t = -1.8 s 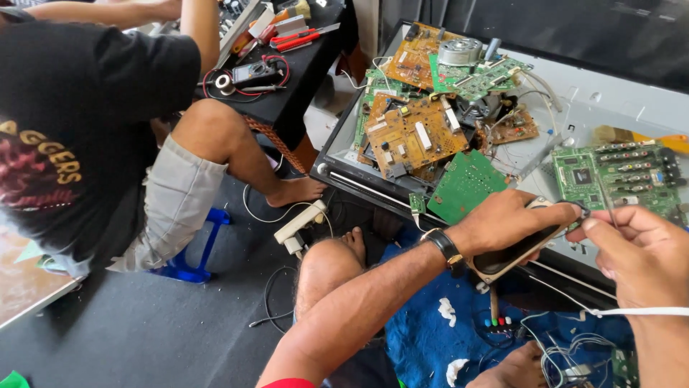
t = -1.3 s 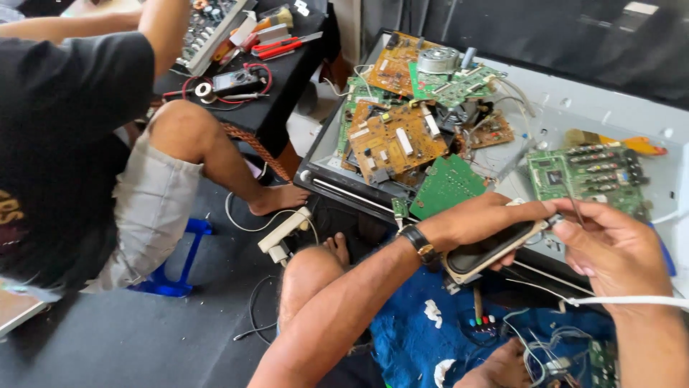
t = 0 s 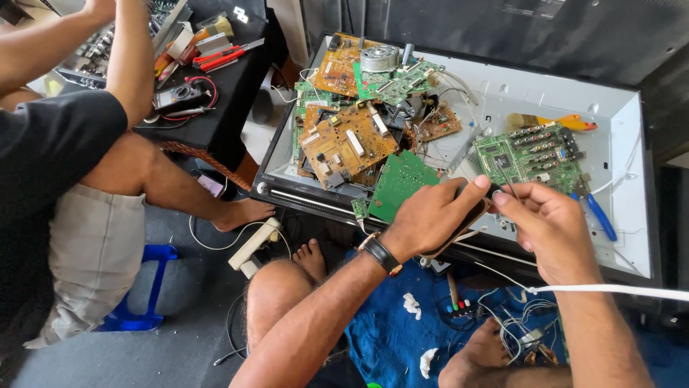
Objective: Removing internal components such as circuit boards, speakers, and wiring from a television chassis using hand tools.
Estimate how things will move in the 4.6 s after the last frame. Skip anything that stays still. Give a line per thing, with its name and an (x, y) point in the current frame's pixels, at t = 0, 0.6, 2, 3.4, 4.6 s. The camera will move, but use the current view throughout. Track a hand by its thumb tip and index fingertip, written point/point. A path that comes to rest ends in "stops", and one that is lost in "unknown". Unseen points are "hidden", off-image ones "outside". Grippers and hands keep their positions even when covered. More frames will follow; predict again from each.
red-handled screwdriver: (514, 194) (524, 196) (523, 201) (525, 183) (524, 187)

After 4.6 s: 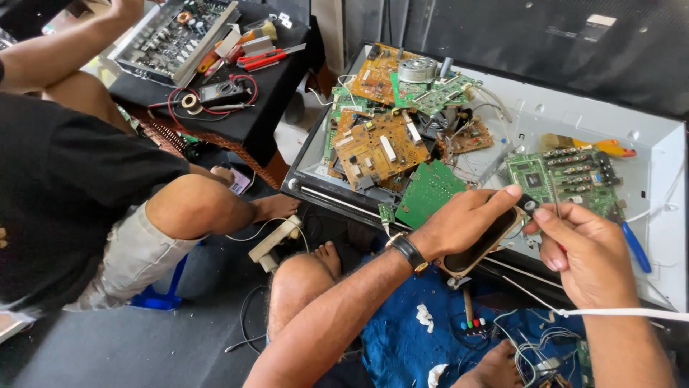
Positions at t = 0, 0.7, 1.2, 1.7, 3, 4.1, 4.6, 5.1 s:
oblong TV speaker with red lead: (484, 239) (472, 211) (474, 203) (479, 200) (483, 205) (495, 218) (516, 206) (511, 192)
red-handled screwdriver: (558, 209) (598, 238) (569, 243) (545, 212) (530, 231) (514, 223) (544, 219) (538, 224)
left hand: (512, 189)/(501, 227) (457, 159)/(475, 171) (462, 151)/(489, 181) (463, 154)/(495, 177) (475, 160)/(493, 186) (494, 178)/(509, 199) (501, 196)/(513, 192) (495, 195)/(495, 186)
right hand: (546, 216)/(538, 212) (594, 207)/(580, 207) (557, 216)/(545, 213) (541, 229)/(530, 198) (503, 234)/(506, 213) (500, 225)/(506, 213) (526, 218)/(530, 201) (537, 214)/(525, 209)

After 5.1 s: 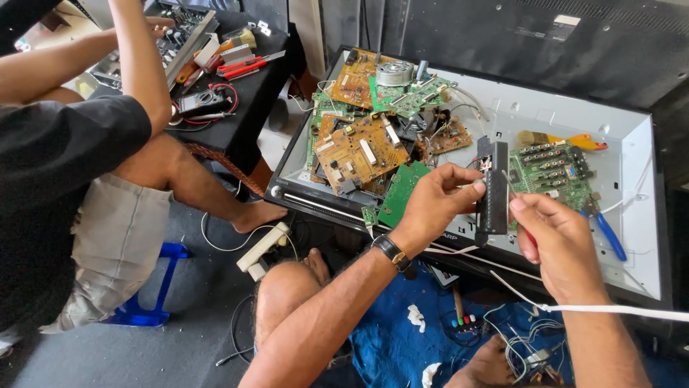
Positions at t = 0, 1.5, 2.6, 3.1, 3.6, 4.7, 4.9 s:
oblong TV speaker with red lead: (493, 188) (445, 169) (452, 199) (444, 195) (449, 192) (454, 198) (454, 198)
red-handled screwdriver: (521, 218) (503, 217) (505, 215) (533, 214) (532, 202) (541, 199) (530, 200)
left hand: (478, 191)/(478, 182) (432, 154)/(464, 160) (459, 165)/(470, 199) (439, 151)/(475, 178) (446, 151)/(475, 177) (452, 156)/(478, 186) (454, 157)/(482, 183)
right hand: (519, 208)/(508, 204) (505, 206)/(496, 202) (485, 219)/(485, 192) (528, 231)/(518, 190) (537, 208)/(532, 195) (537, 202)/(529, 192) (520, 216)/(522, 195)

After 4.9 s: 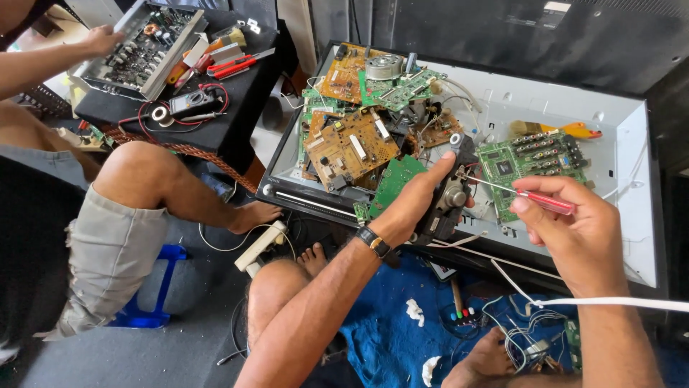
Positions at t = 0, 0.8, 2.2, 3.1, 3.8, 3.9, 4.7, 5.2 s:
oblong TV speaker with red lead: (449, 194) (451, 199) (449, 196) (448, 192) (451, 189) (451, 187) (453, 193) (432, 179)
red-handled screwdriver: (524, 194) (525, 201) (527, 208) (494, 207) (494, 206) (492, 204) (503, 214) (614, 214)
left hand: (448, 153)/(476, 179) (455, 158)/(468, 192) (468, 170)/(473, 187) (460, 167)/(471, 188) (461, 171)/(474, 172) (461, 168)/(473, 170) (465, 168)/(469, 188) (438, 151)/(447, 168)
right hand: (515, 210)/(517, 189) (516, 204)/(508, 192) (513, 212)/(517, 202) (503, 210)/(488, 221) (510, 207)/(501, 222) (509, 208)/(497, 219) (510, 214)/(501, 221) (600, 200)/(594, 203)

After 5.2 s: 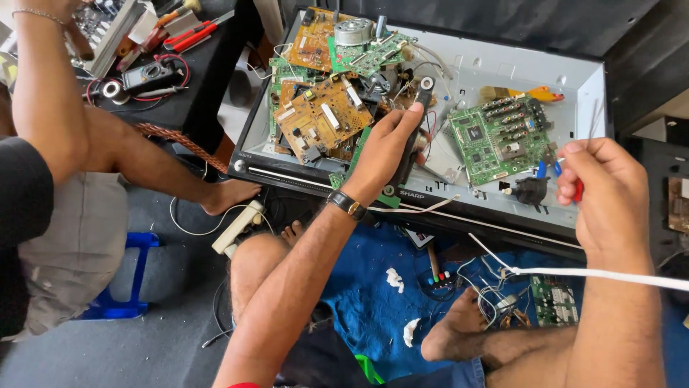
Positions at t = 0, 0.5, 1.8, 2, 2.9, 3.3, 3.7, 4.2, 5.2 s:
oblong TV speaker with red lead: (411, 138) (408, 138) (418, 133) (419, 131) (416, 133) (419, 131) (447, 145) (483, 143) (535, 129)
red-handled screwdriver: (584, 162) hidden hidden hidden (399, 301) (455, 211) (503, 172) (518, 197) (525, 208)
left hand: (416, 109)/(425, 126) (417, 112)/(415, 122) (425, 108)/(419, 117) (426, 105)/(419, 116) (417, 107)/(418, 116) (415, 108)/(416, 119) (434, 120)/(433, 133) (433, 139)/(433, 117) (439, 158)/(438, 158)
right hand: (571, 149)/(565, 152) (532, 361)/(547, 375) (396, 241)/(410, 233) (395, 246)/(407, 238) (406, 308)/(403, 308) (460, 214)/(456, 209) (480, 176)/(474, 171) (525, 170)/(503, 168) (553, 169)/(542, 170)

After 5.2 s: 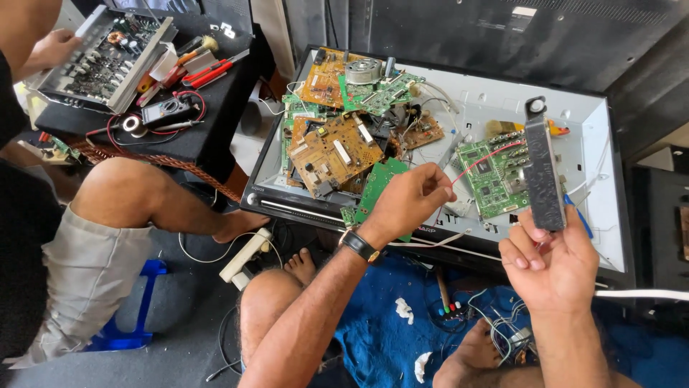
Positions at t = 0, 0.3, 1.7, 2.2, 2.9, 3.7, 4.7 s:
oblong TV speaker with red lead: (543, 170) (577, 165) (482, 197) (481, 204) (477, 210) hidden hidden
red-handled screwdriver: (536, 248) (553, 246) (515, 244) (510, 246) (515, 251) (493, 225) (499, 231)
left hand: (446, 194)/(445, 195) (449, 206)/(456, 197) (461, 193)/(460, 209) (455, 183)/(458, 199) (446, 172)/(450, 186) (454, 175)/(458, 188) (477, 216)/(476, 196)
right hand: (562, 210)/(552, 211) (589, 204)/(566, 204) (526, 203)/(499, 223) (520, 209)/(492, 227) (521, 221)/(496, 227) (476, 242)/(472, 245) (476, 230)/(468, 234)

